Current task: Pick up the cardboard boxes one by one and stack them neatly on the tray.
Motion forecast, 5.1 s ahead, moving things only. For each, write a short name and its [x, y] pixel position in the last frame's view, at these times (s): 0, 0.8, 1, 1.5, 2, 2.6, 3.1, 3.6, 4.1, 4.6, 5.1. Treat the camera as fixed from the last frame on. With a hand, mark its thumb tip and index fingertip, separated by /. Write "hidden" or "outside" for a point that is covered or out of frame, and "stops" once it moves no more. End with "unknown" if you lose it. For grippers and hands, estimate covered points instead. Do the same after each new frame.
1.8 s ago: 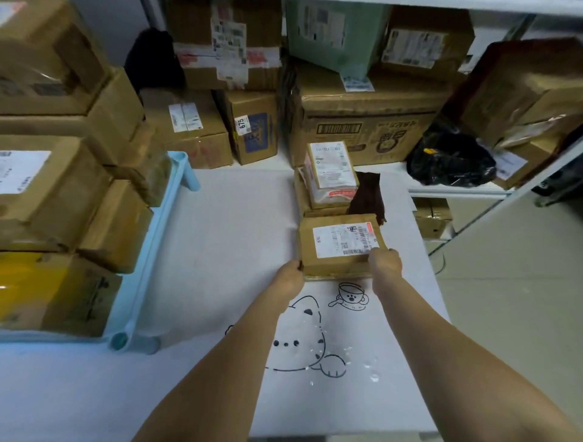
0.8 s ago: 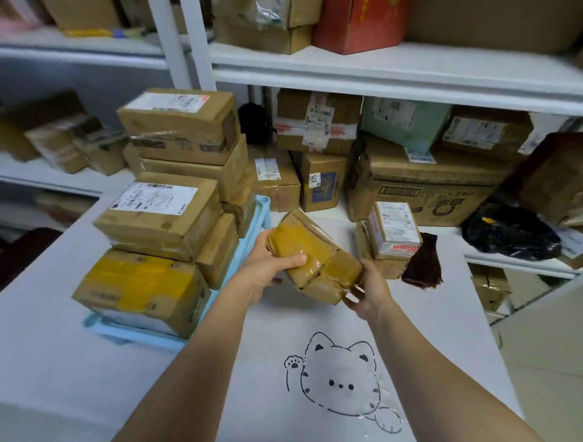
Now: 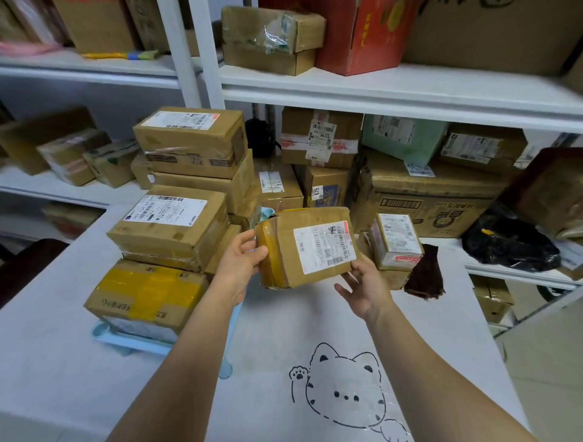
cardboard box with yellow tape and white label: [306, 247] [294, 258] [295, 253] [304, 274] [299, 250] [312, 252] [300, 234] [289, 240] [204, 189] [184, 182] [185, 184]
left hand: [266, 246]/[262, 230] [260, 282]/[244, 256] [247, 261]/[244, 260] [282, 275]/[277, 275] [281, 292]/[250, 247] [259, 292]/[268, 243] [259, 225]/[260, 220] [272, 211]/[251, 178] [146, 161]/[137, 183] [105, 164]/[103, 187] [106, 161]/[100, 178]
right hand: [347, 267]/[345, 249] [335, 250]/[333, 245] [339, 249]/[336, 236] [340, 247]/[336, 236] [353, 248]/[342, 254] [327, 238]/[328, 248] [295, 273]/[343, 213] [299, 232]/[304, 202] [250, 186]/[257, 192] [207, 169]/[211, 179] [205, 168]/[208, 180]

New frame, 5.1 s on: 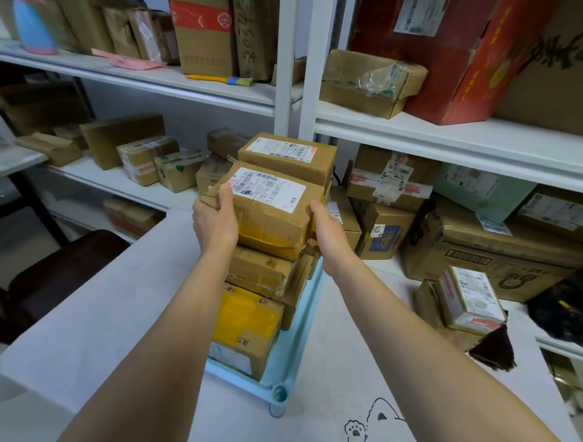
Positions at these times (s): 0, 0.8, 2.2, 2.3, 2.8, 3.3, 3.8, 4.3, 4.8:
cardboard box with yellow tape and white label: [266, 208] [246, 204] stops
small box with red and white tape: [471, 299] [471, 299] [464, 284] [452, 284] [415, 304] [400, 320] [380, 316] [399, 319] [386, 304]
left hand: [222, 182]/[205, 195] [372, 238]/[372, 238] [404, 305]/[401, 305] [396, 302]/[397, 301] [372, 268]/[371, 270] [394, 306]/[372, 285] [356, 285]/[354, 298] [391, 325]/[362, 287] [382, 327]/[368, 270]
right hand: [308, 201]/[302, 211] [408, 254]/[397, 259] [468, 292]/[495, 303] [472, 292]/[470, 300] [449, 306]/[415, 318] [425, 313]/[386, 339] [418, 315]/[405, 319] [425, 327]/[397, 330] [427, 327]/[397, 330]

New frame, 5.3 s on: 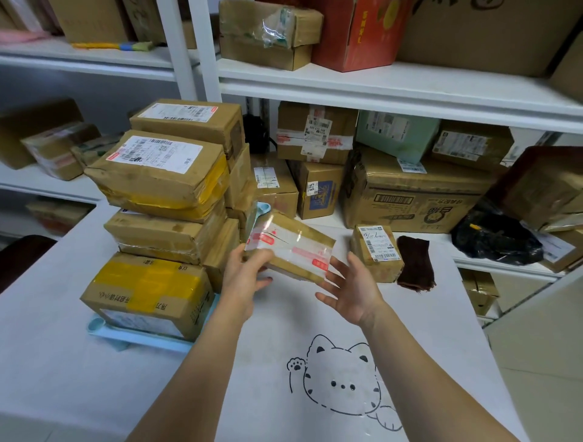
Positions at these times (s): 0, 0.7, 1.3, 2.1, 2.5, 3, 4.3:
small box with red and white tape: [290, 246] [287, 258] [312, 248] [300, 255] [294, 241] [294, 236] [284, 254]
left hand: [275, 250]/[260, 243] [250, 255]/[283, 263] [249, 264]/[273, 285] [295, 269]/[295, 213] [290, 270]/[261, 229] [274, 266]/[270, 232] [282, 267]/[257, 205]
right hand: [344, 254]/[323, 259] [306, 268]/[323, 237] [322, 254]/[326, 255] [300, 274]/[306, 228] [327, 269]/[350, 217] [332, 264]/[320, 232] [283, 270]/[290, 214]

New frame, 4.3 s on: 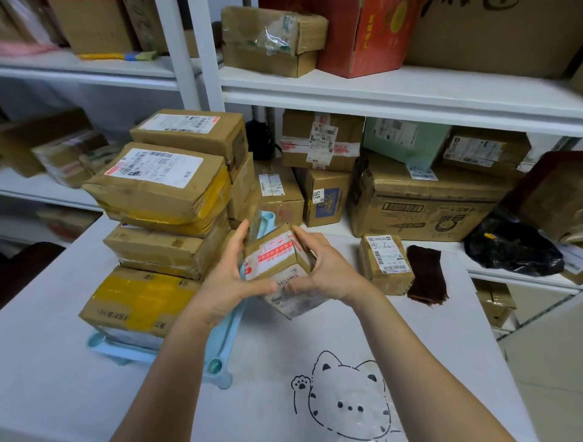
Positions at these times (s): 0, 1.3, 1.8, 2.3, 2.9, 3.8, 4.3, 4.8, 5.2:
small box with red and white tape: [283, 271] [190, 304] [142, 283] [162, 280] [162, 281] [135, 286] stops
small brown box with handwriting on label: [386, 263] [386, 263] [386, 263] [386, 263] [386, 263] [386, 263] [384, 259] [376, 256] [350, 255]
left hand: [281, 286]/[255, 220] [22, 243]/[70, 255] [31, 232]/[87, 242] [88, 235]/[121, 241] [93, 217]/[96, 223] [322, 256]/[316, 252] [336, 266]/[333, 265] [324, 272]/[324, 271] [317, 277]/[318, 279]
right hand: [282, 289]/[290, 228] [187, 313]/[199, 302] [134, 273]/[153, 291] [163, 257]/[177, 280] [186, 244]/[196, 258] [354, 278]/[377, 267] [364, 276]/[414, 264] [365, 265]/[401, 263] [366, 251]/[364, 264]

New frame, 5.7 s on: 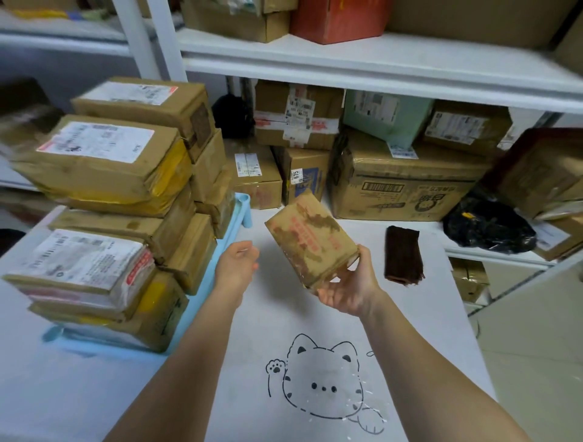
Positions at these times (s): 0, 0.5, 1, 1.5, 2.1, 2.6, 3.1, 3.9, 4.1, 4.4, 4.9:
small brown box with handwriting on label: [312, 241] [297, 238] [296, 248] [279, 233] [287, 240] [277, 227] [259, 231] [264, 229] [267, 232] [271, 227] [286, 240]
left hand: [254, 246]/[252, 241] [276, 228]/[251, 207] [244, 224]/[253, 207] [239, 229]/[233, 219] [258, 243]/[254, 235] [246, 237]/[242, 240] [228, 218]/[242, 246] [222, 238]/[266, 260] [225, 244]/[264, 260] [228, 243]/[258, 255] [266, 231]/[244, 200]
right hand: [344, 246]/[324, 264] [335, 241]/[294, 273] [326, 274]/[323, 274] [321, 251]/[301, 264] [326, 230]/[312, 247] [326, 233]/[310, 244] [313, 235]/[298, 247] [298, 218]/[290, 246] [293, 219]/[278, 240] [287, 227]/[277, 234] [272, 267]/[312, 219]

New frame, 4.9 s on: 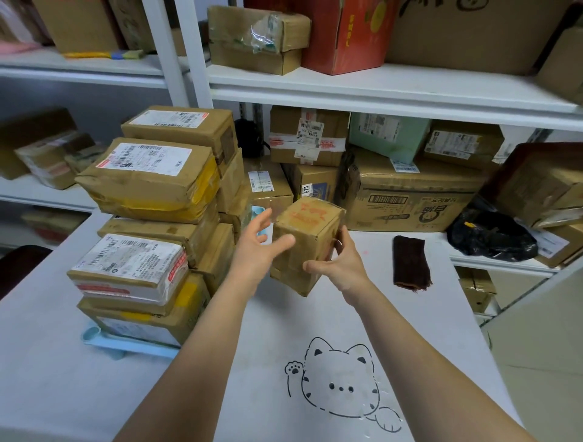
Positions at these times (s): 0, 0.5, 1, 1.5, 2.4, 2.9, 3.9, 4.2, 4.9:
small brown box with handwriting on label: [306, 244] [296, 236] [290, 235] [288, 223] [286, 233] [298, 217] [167, 121] [145, 128] [139, 127]
left hand: [292, 233]/[271, 208] [314, 240]/[266, 221] [291, 263]/[249, 223] [276, 272]/[243, 218] [236, 221]/[276, 245] [252, 221]/[261, 233] [104, 112]/[109, 116] [79, 114]/[98, 128] [90, 117]/[65, 112]
right hand: [297, 265]/[329, 225] [290, 276]/[322, 212] [334, 235]/[349, 222] [354, 222]/[327, 224] [331, 228]/[319, 206] [342, 216]/[329, 222] [190, 96]/[212, 121] [160, 104]/[196, 126] [170, 102]/[198, 132]

